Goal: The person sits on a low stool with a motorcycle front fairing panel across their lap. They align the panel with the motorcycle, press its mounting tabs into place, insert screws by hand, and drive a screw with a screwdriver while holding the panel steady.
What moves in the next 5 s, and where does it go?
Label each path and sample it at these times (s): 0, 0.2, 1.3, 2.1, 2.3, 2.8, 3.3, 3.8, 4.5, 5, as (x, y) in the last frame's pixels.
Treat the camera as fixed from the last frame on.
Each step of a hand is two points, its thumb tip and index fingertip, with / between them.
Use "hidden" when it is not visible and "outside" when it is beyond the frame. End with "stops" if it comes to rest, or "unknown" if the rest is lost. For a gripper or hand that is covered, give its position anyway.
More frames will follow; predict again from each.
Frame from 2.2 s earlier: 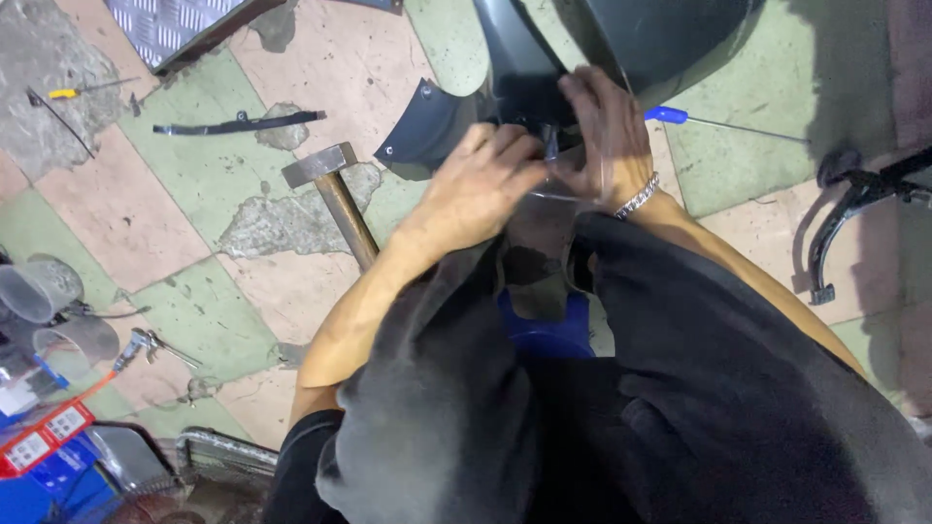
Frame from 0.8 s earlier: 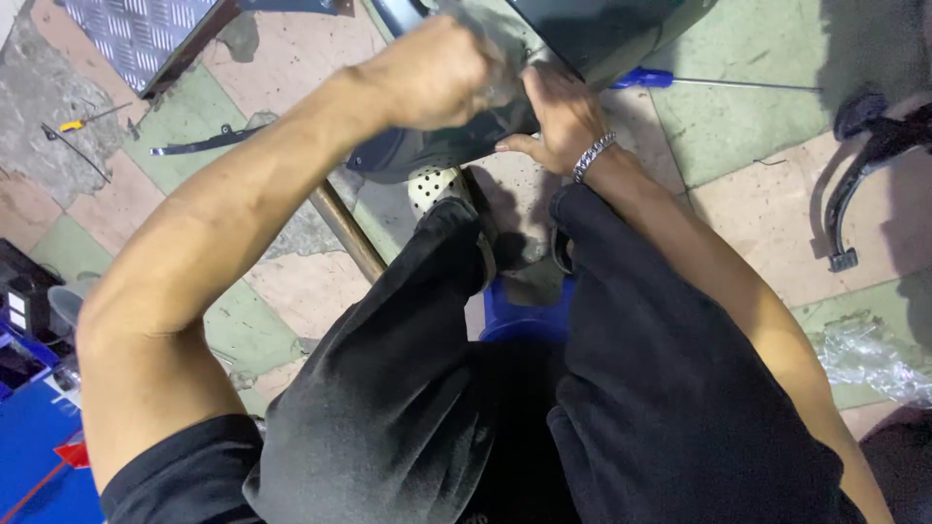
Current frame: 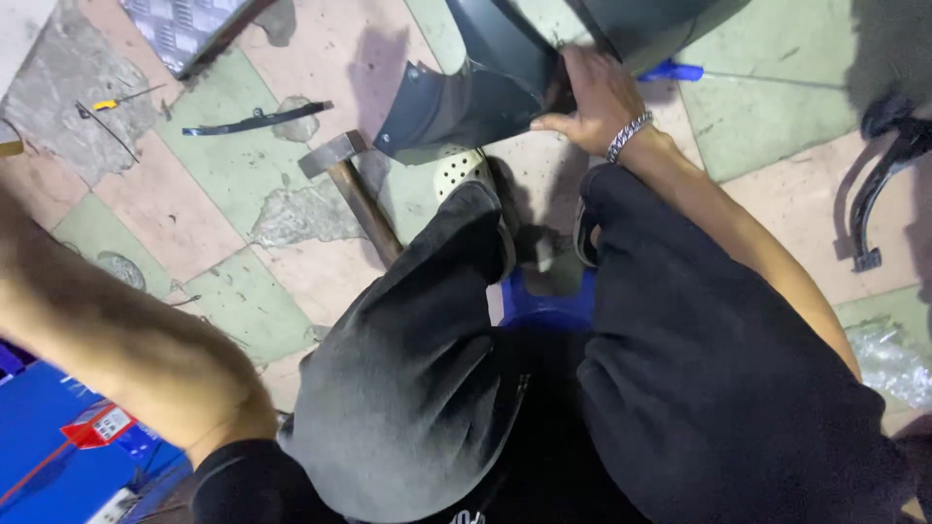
dark grey motorcycle fairing panel: (532, 51) (540, 29) (501, 20) (520, 30) (516, 36) outside (566, 14) (568, 16) (567, 13) (565, 21)
left hand: (4, 93)/(75, 61) (274, 86)/(215, 44) (488, 54)/(481, 25) (478, 47)/(480, 21) (476, 50)/(472, 24) (544, 51)/(544, 44) (543, 52)/(531, 42) (566, 25)/(545, 26) (567, 55)/(559, 44) (559, 50)/(545, 54)
right hand: (529, 125)/(559, 52) (520, 122)/(552, 29) (493, 47)/(531, 59) (538, 58)/(571, 77) (559, 6)/(587, 25) (520, 89)/(560, 38) (554, 51)/(567, 54) (572, 40)/(574, 48) (567, 56)/(570, 49) (563, 58)/(566, 61)

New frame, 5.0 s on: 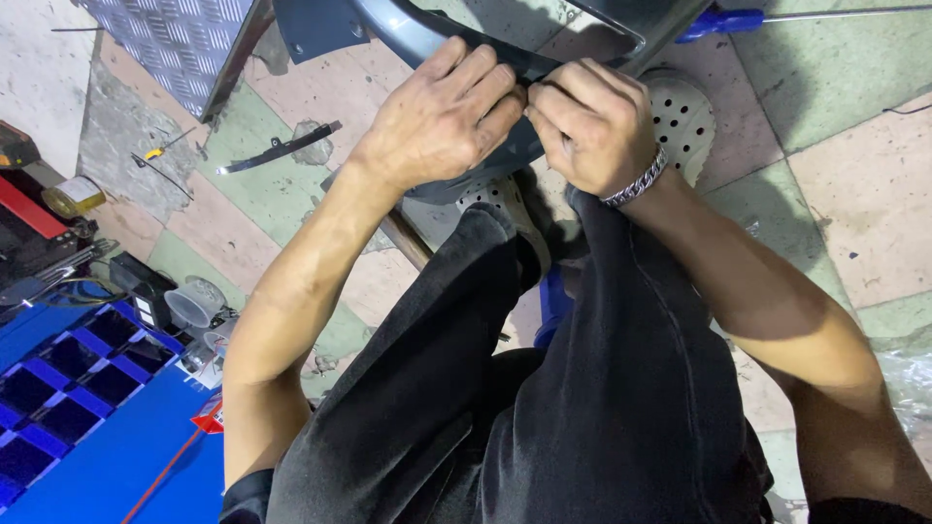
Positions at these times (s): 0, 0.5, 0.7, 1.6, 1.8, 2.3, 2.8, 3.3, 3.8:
dark grey motorcycle fairing panel: (524, 55) (526, 52) (524, 53) (507, 53) (505, 52) (508, 46) (505, 48) (498, 51) (493, 50)
left hand: (520, 93)/(506, 96) (515, 82)/(502, 83) (502, 63)/(494, 59) (478, 82)/(481, 83) (478, 86)/(480, 83) (498, 130)/(480, 58) (461, 73)/(462, 75) (461, 55)/(459, 65) (490, 68)/(476, 46)
right hand: (530, 97)/(535, 97) (524, 98)/(527, 114) (513, 107)/(523, 114) (489, 96)/(519, 102) (496, 86)/(529, 106) (515, 83)/(534, 94) (499, 75)/(534, 93) (523, 63)/(548, 93) (503, 71)/(527, 65)

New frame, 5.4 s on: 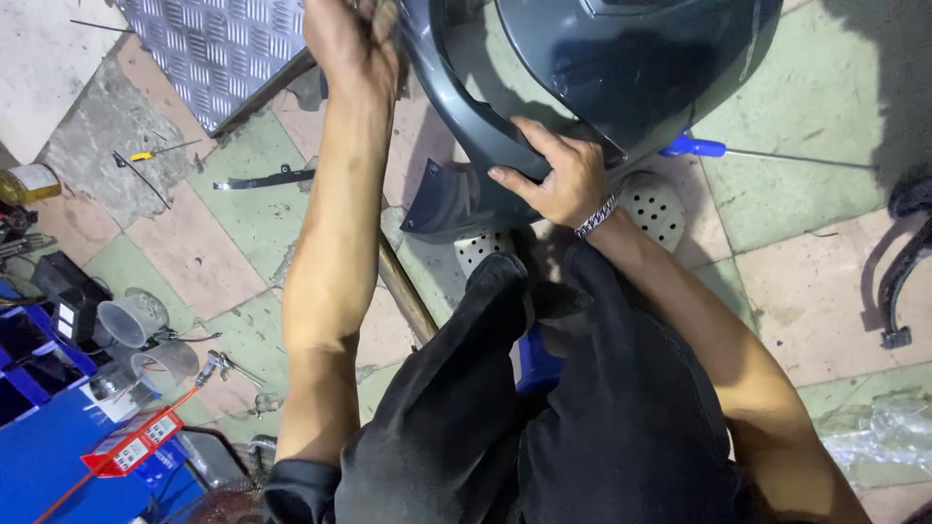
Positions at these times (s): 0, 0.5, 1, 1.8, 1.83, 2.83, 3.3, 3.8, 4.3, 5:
dark grey motorcycle fairing panel: (561, 87) (560, 61) (556, 83) (492, 133) (492, 132) (485, 133) (488, 134) stops
right hand: (493, 171)/(512, 118) (505, 193)/(519, 142) (509, 214)/(526, 159) (478, 182)/(486, 134) stops

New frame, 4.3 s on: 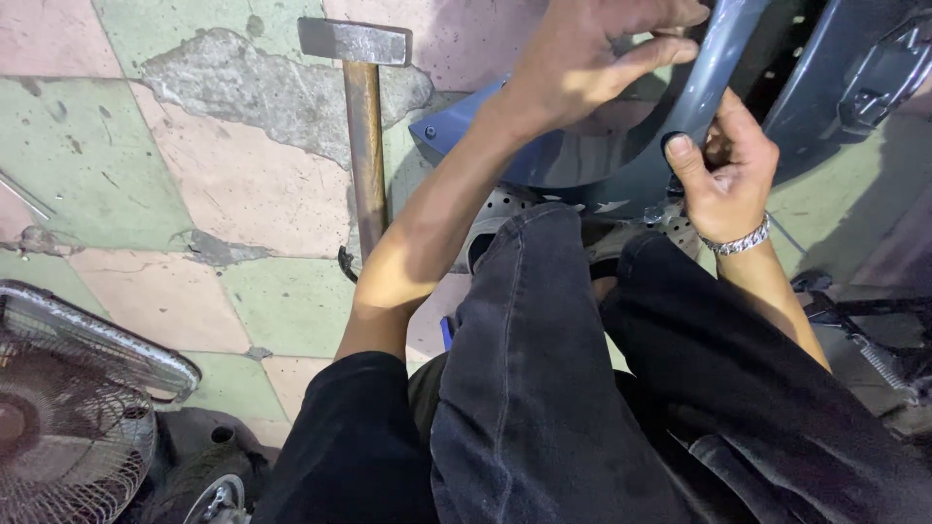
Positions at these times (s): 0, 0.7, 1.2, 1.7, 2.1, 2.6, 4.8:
left hand: (685, 43)/(698, 25) (686, 56)/(683, 49) (677, 57)/(670, 51) (686, 47)/(691, 31) (692, 44)/(689, 46) (676, 46)/(671, 32) unknown

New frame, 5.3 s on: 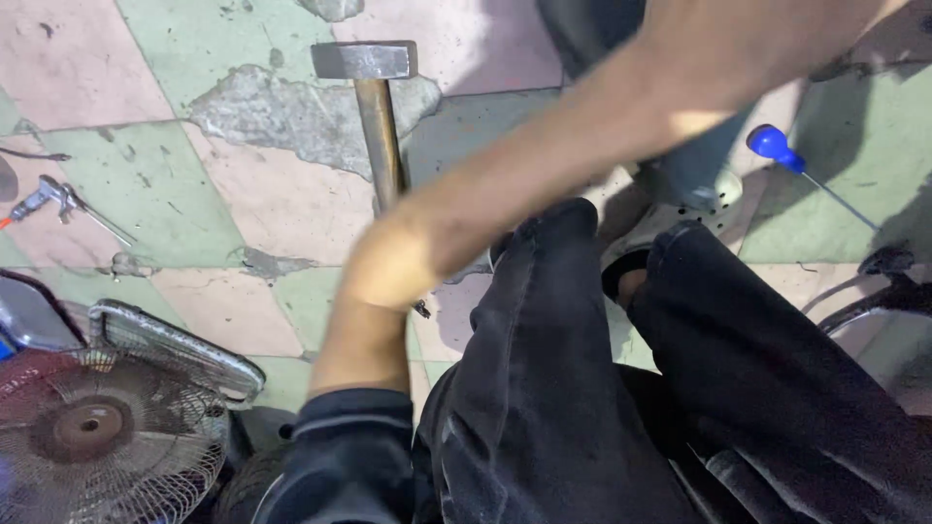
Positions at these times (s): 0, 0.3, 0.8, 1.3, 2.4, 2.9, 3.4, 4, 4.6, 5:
dark grey motorcycle fairing panel: hidden (620, 47) outside outside outside outside outside outside stops
clear plastic film strip: hidden hidden outside outside (686, 112) (663, 110) (640, 107) (639, 90) (640, 92) (727, 82)

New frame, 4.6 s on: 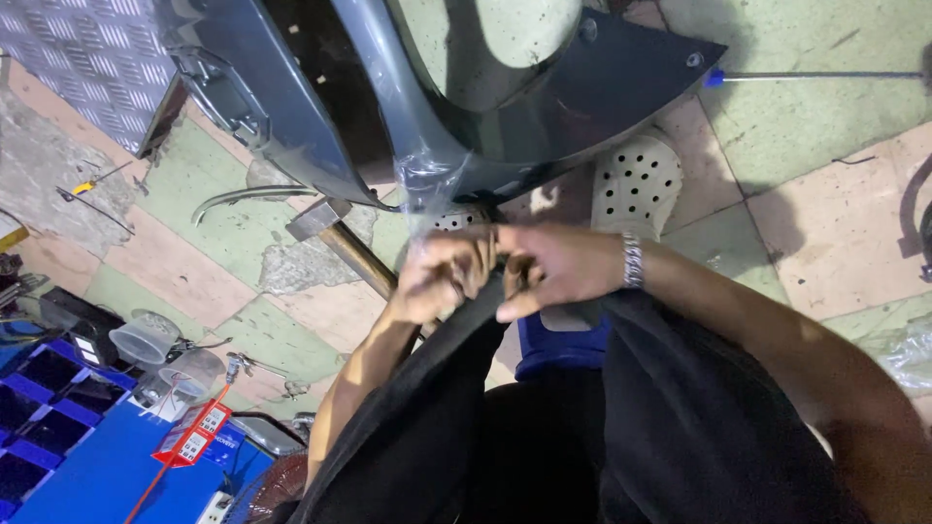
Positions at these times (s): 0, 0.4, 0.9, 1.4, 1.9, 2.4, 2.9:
small clear plastic film scrap: hidden (607, 199) (787, 83) (782, 43) (790, 34) (782, 25) (804, 28)
left hand: (469, 296)/(468, 295) (513, 277)/(506, 246) (505, 257)/(516, 250) (656, 62)/outside (620, 59)/outside stops
right hand: (499, 309)/(479, 273) (600, 205)/(589, 206) (768, 78)/(757, 40) (705, 58)/(711, 68) (710, 54)/(707, 71) (722, 59)/(725, 84) (722, 57)/(722, 82)

